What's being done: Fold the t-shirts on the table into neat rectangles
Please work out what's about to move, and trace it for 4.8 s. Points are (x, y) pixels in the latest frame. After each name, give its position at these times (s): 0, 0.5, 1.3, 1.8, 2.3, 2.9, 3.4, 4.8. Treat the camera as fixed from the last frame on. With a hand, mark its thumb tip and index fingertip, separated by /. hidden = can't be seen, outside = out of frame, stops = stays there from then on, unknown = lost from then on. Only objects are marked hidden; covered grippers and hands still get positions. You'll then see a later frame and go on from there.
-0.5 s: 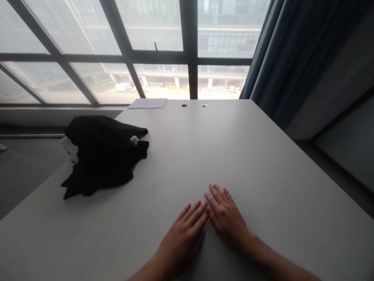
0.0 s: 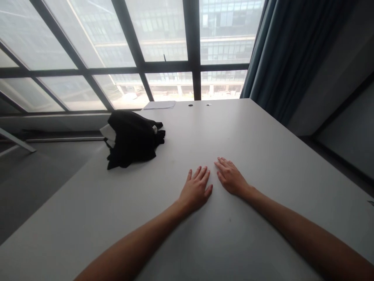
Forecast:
black t-shirt with pink lettering: (133, 136) (133, 136) (133, 136) (132, 134) (186, 149) (191, 156) (210, 150) (212, 149)
left hand: (211, 187)/(211, 171) (209, 188)/(210, 172) (189, 164)/(191, 157) (142, 150)/(138, 143) (209, 185)/(214, 166) (180, 152)/(180, 147) (186, 159)/(189, 151) (172, 159)/(171, 155)
right hand: (218, 173)/(214, 164) (220, 178)/(214, 168) (219, 177)/(213, 169) (219, 176)/(214, 169) (225, 163)/(222, 156) (207, 192)/(200, 175) (252, 150)/(247, 143) (256, 146)/(253, 145)

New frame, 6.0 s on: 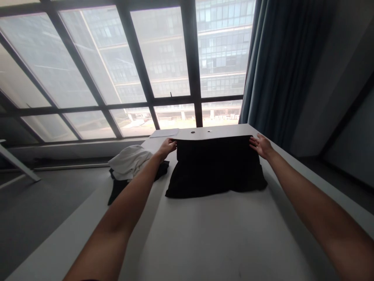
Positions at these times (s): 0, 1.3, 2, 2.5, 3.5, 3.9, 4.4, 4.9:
left hand: (181, 143)/(179, 142) (192, 164)/(191, 160) (191, 165)/(193, 164) (192, 166)/(192, 161) (173, 164)/(175, 162) (176, 172)/(175, 174) (182, 172)/(182, 165) (180, 168)/(183, 166)
right hand: (257, 136)/(251, 137) (235, 162)/(236, 159) (241, 162)/(240, 162) (240, 161)/(240, 158) (253, 154)/(251, 159) (247, 168)/(249, 173) (247, 164)/(245, 159) (253, 165)/(246, 161)

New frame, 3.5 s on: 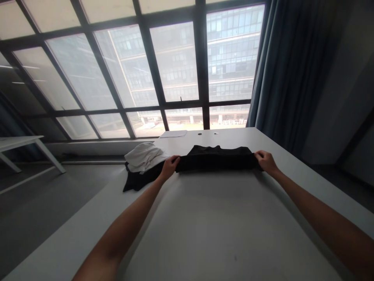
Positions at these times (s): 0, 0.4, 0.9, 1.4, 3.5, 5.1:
black t-shirt with pink lettering: (219, 160) (216, 162) (220, 167) (222, 168) (225, 203) (223, 203)
left hand: (180, 158)/(181, 158) (182, 166)/(181, 168) (187, 167)/(187, 161) (186, 163)/(188, 162) (155, 193)/(160, 185) (194, 146)/(194, 143)
right hand: (255, 153)/(253, 158) (249, 166)/(251, 171) (250, 163)/(249, 159) (255, 163)/(249, 159) (317, 197)/(311, 188) (247, 143)/(251, 144)

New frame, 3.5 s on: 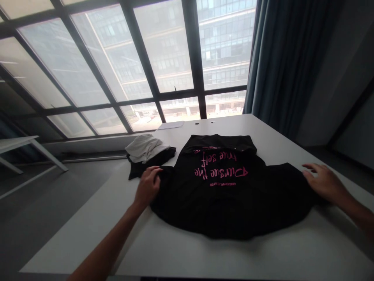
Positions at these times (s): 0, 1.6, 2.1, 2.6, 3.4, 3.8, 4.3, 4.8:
black t-shirt with pink lettering: (222, 181) (221, 185) (222, 180) (222, 180) (221, 178) (219, 164) stops
left hand: (158, 177)/(162, 170) (191, 136)/(192, 132) (183, 129)/(184, 127) (190, 134)/(188, 132) (199, 134)/(195, 132) (205, 156)/(207, 150) (204, 194)/(212, 181) (205, 187)/(210, 177)
right hand: (302, 170)/(298, 163) (243, 129)/(246, 130) unknown

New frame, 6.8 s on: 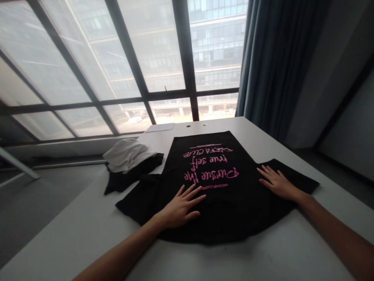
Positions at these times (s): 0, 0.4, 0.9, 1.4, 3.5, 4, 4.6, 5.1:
left hand: (200, 214)/(207, 196) (163, 189)/(169, 182) (126, 203)/(127, 203) (147, 192)/(153, 187) (176, 241)/(181, 234) (167, 198)/(170, 186) (177, 206)/(182, 191) (215, 189)/(220, 177)
right hand: (261, 181)/(258, 169) (248, 190)/(242, 174) (240, 203)/(232, 188) (240, 206)/(231, 191) (265, 231)/(260, 225) (270, 174)/(274, 167) (254, 178)/(252, 167) (240, 185)/(239, 172)

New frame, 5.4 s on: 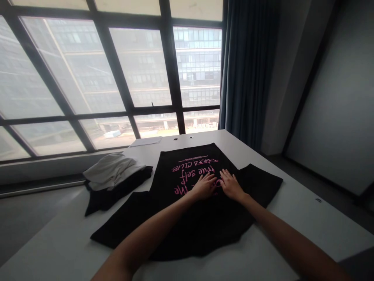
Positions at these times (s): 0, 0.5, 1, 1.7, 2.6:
right hand: (220, 181)/(220, 173) (220, 186)/(220, 178) (220, 183)/(219, 174) (224, 182)/(226, 174) (238, 172)/(232, 171)

